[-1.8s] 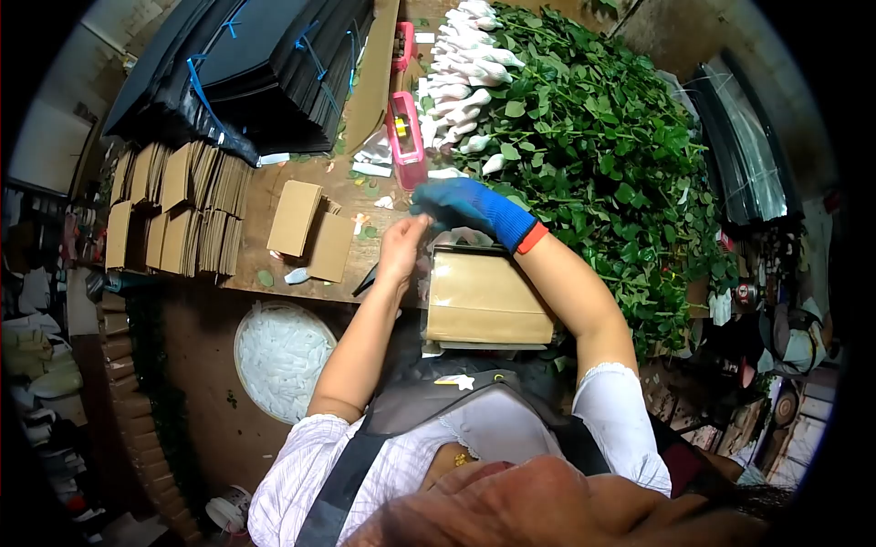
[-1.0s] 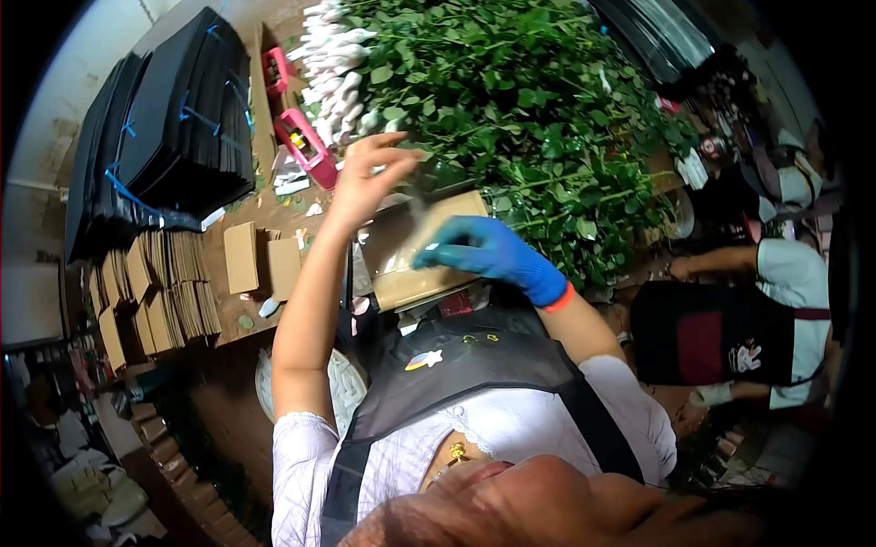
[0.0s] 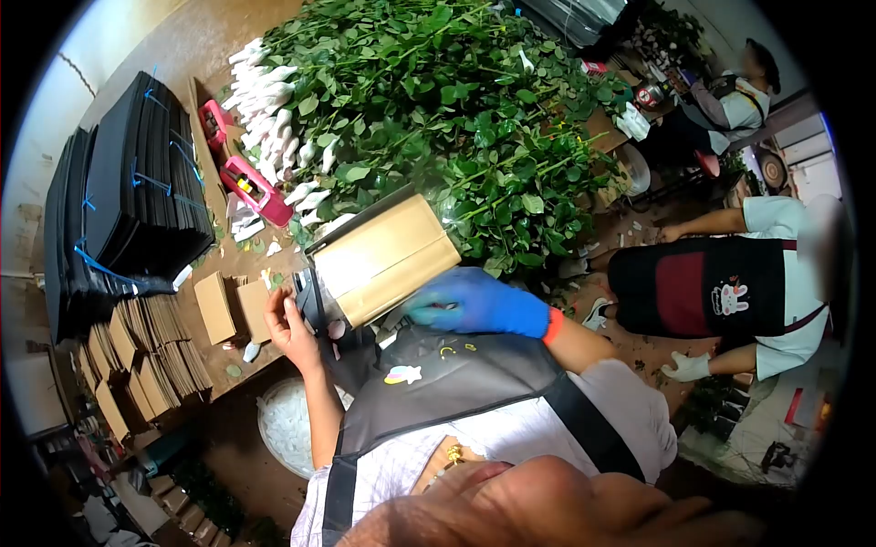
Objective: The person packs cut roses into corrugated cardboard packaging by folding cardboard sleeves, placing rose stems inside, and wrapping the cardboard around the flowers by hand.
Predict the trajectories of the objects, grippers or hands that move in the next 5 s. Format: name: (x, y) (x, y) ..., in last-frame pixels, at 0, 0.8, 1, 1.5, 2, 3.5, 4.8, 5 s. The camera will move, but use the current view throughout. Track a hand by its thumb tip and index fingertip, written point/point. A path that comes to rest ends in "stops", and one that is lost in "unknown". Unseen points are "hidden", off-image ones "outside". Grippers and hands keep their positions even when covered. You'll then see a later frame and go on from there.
cardboard-wrapped rose bundle: (390, 257) (468, 219) (578, 283) (657, 303) (641, 290) (698, 264) (698, 264) hidden
large corrugated cardboard sheet: hidden hidden hidden hidden (567, 203) (567, 203) (558, 235) (533, 113)
left hand: (287, 300)/(280, 288) (397, 292)/(381, 233) (493, 330)/(490, 251) (613, 341)/(639, 283) (592, 328)/(604, 290) (448, 272)/(435, 246) (556, 246)/(568, 234) (489, 215)/(489, 205)
right hand: (423, 321)/(415, 310) (590, 234)/(577, 206) (597, 288)/(587, 258) (650, 321)/(656, 290) (628, 314)/(613, 295) (547, 225)/(542, 228) (654, 264)/(660, 222) (793, 164)/(806, 137)

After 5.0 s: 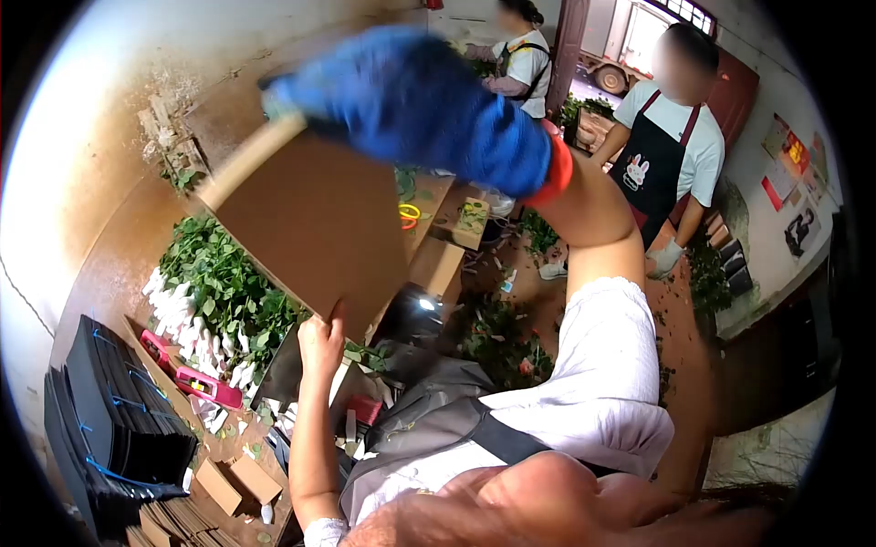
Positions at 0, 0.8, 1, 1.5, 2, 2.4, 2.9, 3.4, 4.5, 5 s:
large corrugated cardboard sheet: (318, 226) (314, 389) (309, 402) (322, 394) (318, 392) (300, 380) (301, 361) (298, 370) (278, 371) (290, 379)
small cardboard divider piece: (219, 487) (219, 487) (219, 487) (219, 487) (219, 487) (219, 487) (224, 491) (296, 424) (323, 406) (322, 406)
left hand: (335, 309)/(334, 302) (307, 436)/(322, 435) (302, 442)/(326, 468) (341, 400)/(307, 379) (338, 400)/(304, 379) (323, 395)/(308, 377) (343, 395)/(310, 377) (332, 395)/(317, 379) (332, 421)/(312, 410) (333, 419)/(323, 394)
right hand: (316, 126)/(303, 107) (263, 357)/(264, 353) (266, 363)/(263, 360) (253, 380)/(244, 378) (276, 385)/(245, 377) (322, 448)/(296, 456) (224, 481)/(215, 487) (294, 422)/(293, 422) (337, 411)/(329, 407) (249, 277)/(236, 278)

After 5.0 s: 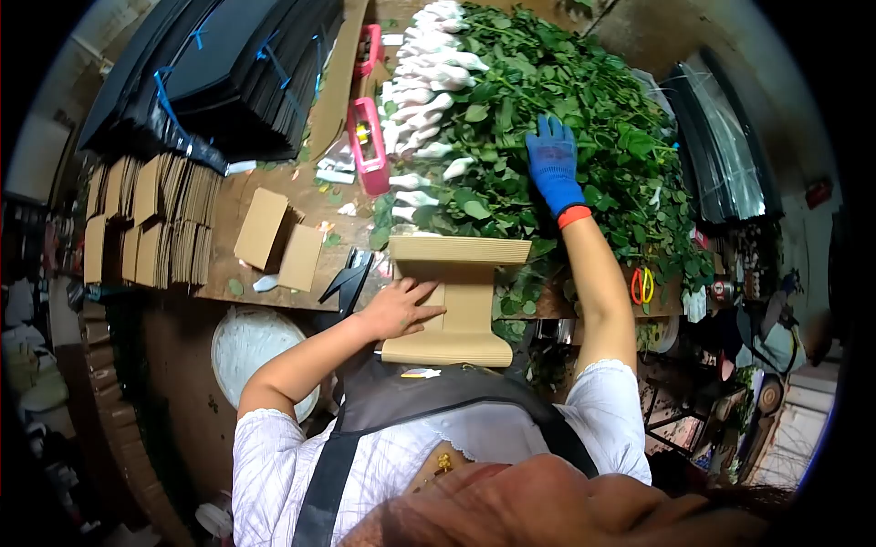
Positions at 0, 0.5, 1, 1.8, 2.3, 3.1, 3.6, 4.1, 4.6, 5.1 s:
large corrugated cardboard sheet: (458, 301) (442, 309) (480, 278) stops
small cardboard divider piece: (428, 306) (427, 305) (430, 289) (430, 289) hidden hidden hidden hidden hidden hidden
pink rose stem: (547, 126) (565, 173) (483, 325) stops
pink rose stem: hidden hidden (540, 171) (543, 170) (512, 308) (484, 311) stops
pink rose stem: hidden hidden hidden hidden (554, 151) (597, 132) (517, 302) (501, 303) stops
pink rose stem: hidden hidden hidden hidden hidden hidden (533, 169) (545, 140) (514, 290) (512, 291)
pink rose stem: hidden hidden hidden hidden hidden hidden hidden hidden (524, 157) (541, 147)
left hand: (420, 327)/(445, 308) (418, 321)/(425, 306) (420, 334)/(432, 305) (422, 331)/(427, 317) (423, 333)/(431, 283) (424, 314)/(435, 304) (426, 311)/(428, 279) (426, 297)/(426, 286) (424, 297)/(420, 266) (423, 292)/(423, 265)
right hand: (537, 151)/(527, 132) (597, 230)/(581, 195) (519, 330)/(509, 318) (543, 189)/(549, 167) (533, 310)/(518, 296) (614, 166)/(620, 145) (535, 309)/(532, 298) (574, 176)/(571, 156) (537, 295)/(533, 284) (549, 149)/(545, 135)

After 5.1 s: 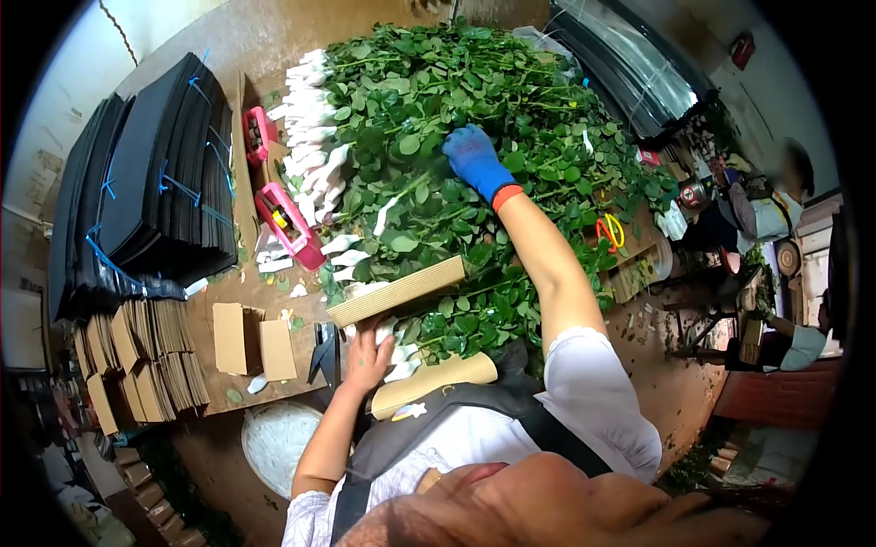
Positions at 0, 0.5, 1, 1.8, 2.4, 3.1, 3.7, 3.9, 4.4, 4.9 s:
pink rose stem: (445, 153) (458, 238) (463, 306) (416, 308) (425, 308) (419, 316) (411, 320) stops
bunch of white foam bud nets: hidden hidden hidden (350, 334) (358, 341) (329, 359) (348, 362) (367, 365) (330, 380) (380, 371)
left hand: (390, 340)/(379, 316) (390, 338)/(384, 321) (394, 341)/(379, 317) (345, 336)/(351, 335) (354, 339)/(358, 342) (343, 352)/(348, 357) (366, 359)/(367, 365) (380, 365)/(369, 367) (343, 375)/(343, 381) (393, 372)/(391, 371)
right hand: (452, 151)/(441, 140) (485, 240)/(477, 233) (476, 311)/(473, 295) (417, 317)/(413, 296) (414, 320)/(414, 300) (419, 341)/(418, 306) (424, 344)/(416, 305) (423, 345)/(416, 307) (420, 342)/(417, 310) (419, 363)/(425, 350)

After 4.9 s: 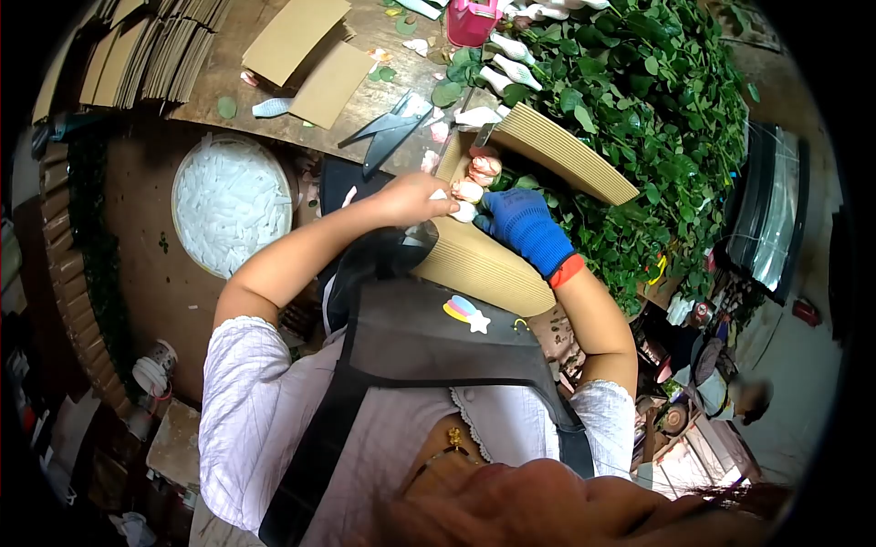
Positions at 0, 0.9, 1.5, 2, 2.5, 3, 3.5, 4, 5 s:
pink rose stem: hidden hidden (518, 205) (531, 216) (698, 345) (665, 412) hidden hidden hidden
pink rose stem: hidden hidden hidden hidden hidden hidden hidden (665, 79) (569, 242)
white foam bud net: hidden hidden hidden hidden hidden hidden hidden (602, 4) (419, 220)
left hand: (457, 210)/(446, 204) (384, 183)/(377, 170) (477, 177)/(499, 169) (479, 203)/(497, 172) (479, 204)/(493, 180) (480, 197)/(489, 170) (489, 190)/(500, 166) (483, 190)/(492, 160) (378, 179)/(432, 206)
right hand: (477, 220)/(490, 212) (499, 197)/(512, 186) (499, 202)/(508, 189) (507, 199)/(508, 185) (691, 355)/(707, 351) (665, 398)/(673, 399) (579, 231)/(594, 226) (688, 104)/(691, 96) (615, 276)/(615, 255)

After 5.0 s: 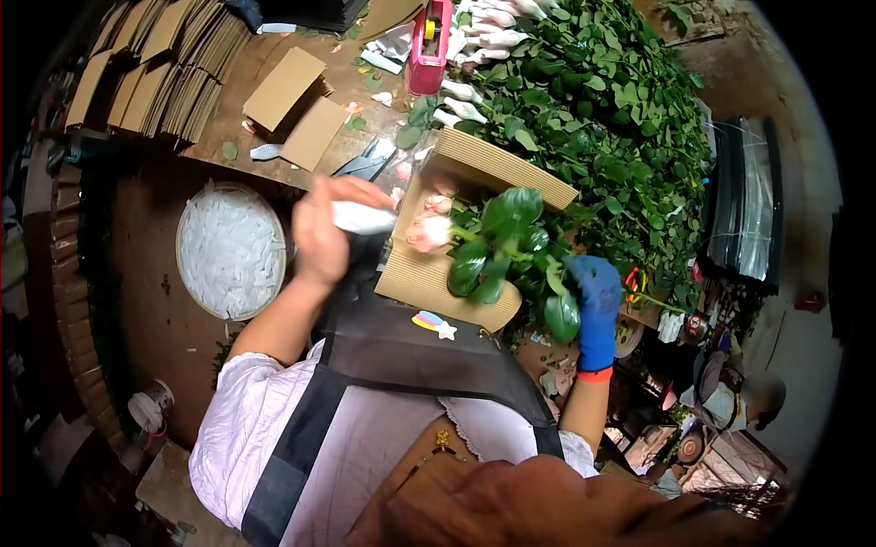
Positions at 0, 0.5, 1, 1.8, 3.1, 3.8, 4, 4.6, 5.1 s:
pink rose stem: (478, 243) (478, 243) (478, 243) (461, 242) stops
pink rose stem: (527, 257) (523, 213) (491, 202) (491, 202) (491, 202) (487, 199) (486, 200) (484, 205) (482, 198)
white foam bud net: (361, 217) (259, 247) hidden hidden hidden hidden hidden hidden hidden
left hand: (328, 183)/(374, 209) (262, 252)/(249, 254) (400, 203)/(410, 191) (420, 237)/(419, 180) (429, 230)/(425, 187) (435, 214)/(428, 179) (435, 214)/(431, 178) (438, 204)/(428, 189) (437, 202)/(430, 182)
right hand: (573, 279)/(566, 256) (550, 240)/(554, 229) (440, 247)/(452, 240) (439, 248)/(448, 245) (451, 223)/(456, 216) (462, 208)/(463, 197) (462, 202)/(459, 193) (447, 197)/(452, 194) (453, 204)/(450, 190)

